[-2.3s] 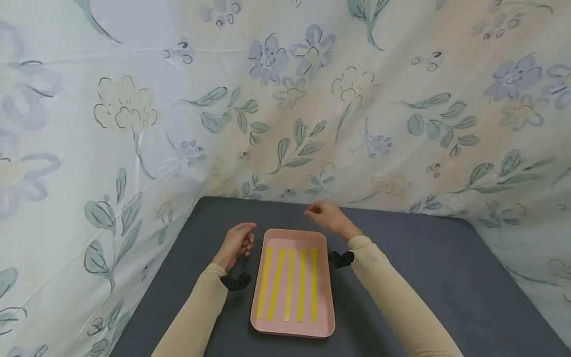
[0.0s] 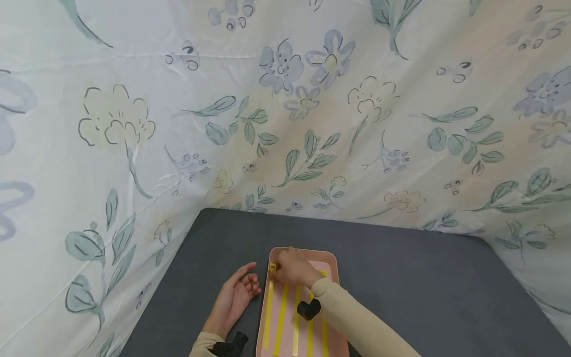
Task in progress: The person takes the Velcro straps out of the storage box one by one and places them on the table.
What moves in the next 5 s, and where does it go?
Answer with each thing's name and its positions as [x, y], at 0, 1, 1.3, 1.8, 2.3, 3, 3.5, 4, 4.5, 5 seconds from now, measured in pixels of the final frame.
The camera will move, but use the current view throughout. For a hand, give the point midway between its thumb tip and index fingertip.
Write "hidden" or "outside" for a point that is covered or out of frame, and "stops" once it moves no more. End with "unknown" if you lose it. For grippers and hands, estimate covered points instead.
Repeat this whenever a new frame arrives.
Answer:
yellow Velcro strap: [269, 306] [268, 280] [276, 255] [300, 243] [333, 235] [381, 245] [374, 264] [366, 280] [363, 287] [359, 286]
left hand: [251, 266] [249, 270] [251, 270] [253, 273] [251, 273] [267, 284] [272, 287] stops
right hand: [278, 277] [274, 252] [282, 239] [304, 216] [337, 207] [381, 216] [376, 237] [365, 255] [361, 262] [358, 260]

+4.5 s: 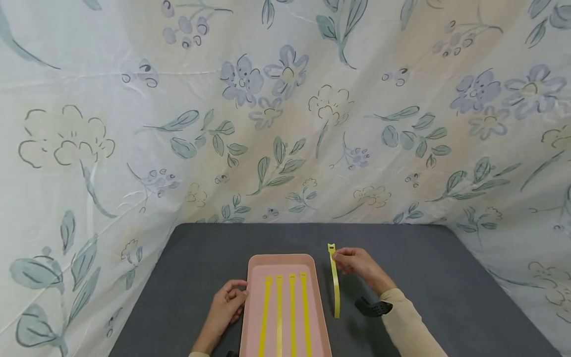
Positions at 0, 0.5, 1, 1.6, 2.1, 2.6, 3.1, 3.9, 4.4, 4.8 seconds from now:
yellow Velcro strap: [335, 281] [335, 280] [334, 286] [332, 295] [331, 295] [332, 294] [332, 293] [327, 307] stops
right hand: [334, 258] [333, 257] [332, 261] [329, 268] [330, 270] [329, 273] [330, 273] [337, 255] [332, 229] [320, 218]

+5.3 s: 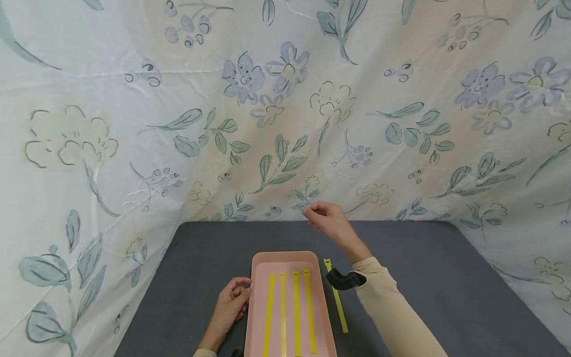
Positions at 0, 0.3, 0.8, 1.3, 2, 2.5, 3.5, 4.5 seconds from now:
right hand: [305, 214] [294, 218] [282, 227] [276, 238] [272, 254] [272, 272] [271, 299] [270, 301]

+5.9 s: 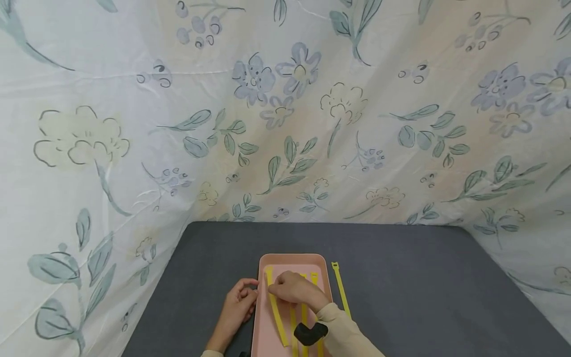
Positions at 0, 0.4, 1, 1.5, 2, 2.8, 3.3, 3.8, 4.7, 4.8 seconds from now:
yellow Velcro strap: [276, 308] [271, 298] [276, 284] [287, 270] [303, 255] [338, 243] [363, 240] [375, 252] [363, 273] [365, 280]
right hand: [276, 298] [274, 292] [279, 278] [290, 261] [306, 247] [339, 233] [364, 232] [374, 242] [366, 270] [367, 273]

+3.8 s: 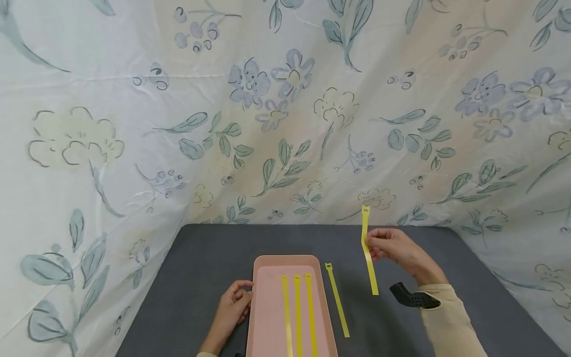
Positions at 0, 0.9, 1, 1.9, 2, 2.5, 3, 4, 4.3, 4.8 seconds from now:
yellow Velcro strap: [367, 251] [355, 271] [357, 278] [351, 296] stops
right hand: [366, 242] [359, 269] [360, 272] [354, 292] [355, 293] [354, 292] [354, 291] [360, 231] [359, 220] [339, 217]

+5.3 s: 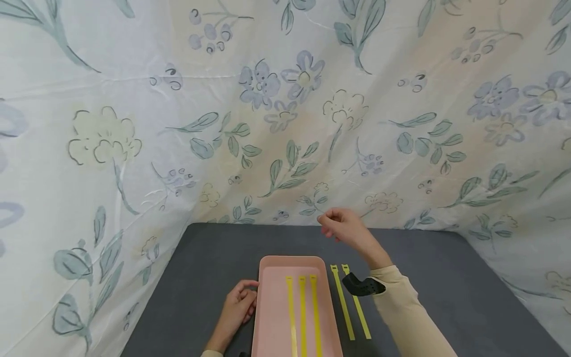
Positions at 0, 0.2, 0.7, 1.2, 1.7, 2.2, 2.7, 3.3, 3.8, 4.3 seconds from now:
right hand: [321, 222] [314, 227] [308, 239] [305, 250] [300, 265] [299, 279] [296, 292] [296, 308] stops

